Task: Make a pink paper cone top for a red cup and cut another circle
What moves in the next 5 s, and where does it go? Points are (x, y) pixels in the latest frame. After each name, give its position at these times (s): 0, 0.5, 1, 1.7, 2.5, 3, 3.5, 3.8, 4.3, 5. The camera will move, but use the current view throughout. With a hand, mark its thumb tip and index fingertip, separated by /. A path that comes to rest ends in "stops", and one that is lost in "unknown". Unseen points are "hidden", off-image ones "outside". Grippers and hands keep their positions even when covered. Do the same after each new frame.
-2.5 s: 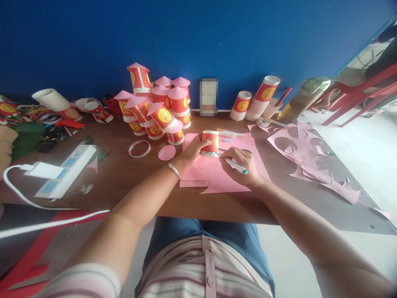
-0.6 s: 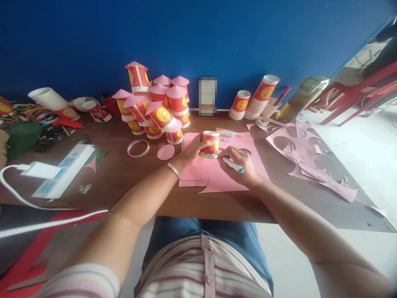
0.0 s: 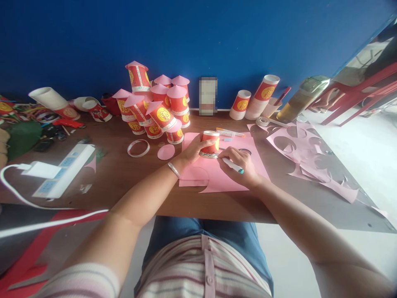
left hand: (218, 140)/(214, 140) (216, 139)/(214, 139) (211, 134)/(214, 131) (216, 136)/(214, 140) (217, 138)/(215, 140) (217, 138)/(216, 141) (218, 138)/(214, 143) (218, 139)/(216, 141) (217, 139)/(217, 140) (217, 139)/(216, 138)

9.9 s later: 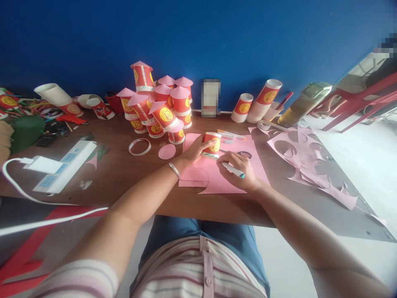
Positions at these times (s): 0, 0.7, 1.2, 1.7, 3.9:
white marker with green end: (233, 170) (233, 155) (228, 155) (228, 156) (237, 152)
left hand: (220, 141)/(218, 141) (212, 138)/(210, 138) (211, 144)/(209, 139) (213, 133)/(214, 140) (207, 126)/(213, 131)
right hand: (221, 161)/(220, 166) (228, 153)/(223, 151) (225, 155)/(220, 154) (228, 155)/(218, 153) (233, 150)/(227, 147)

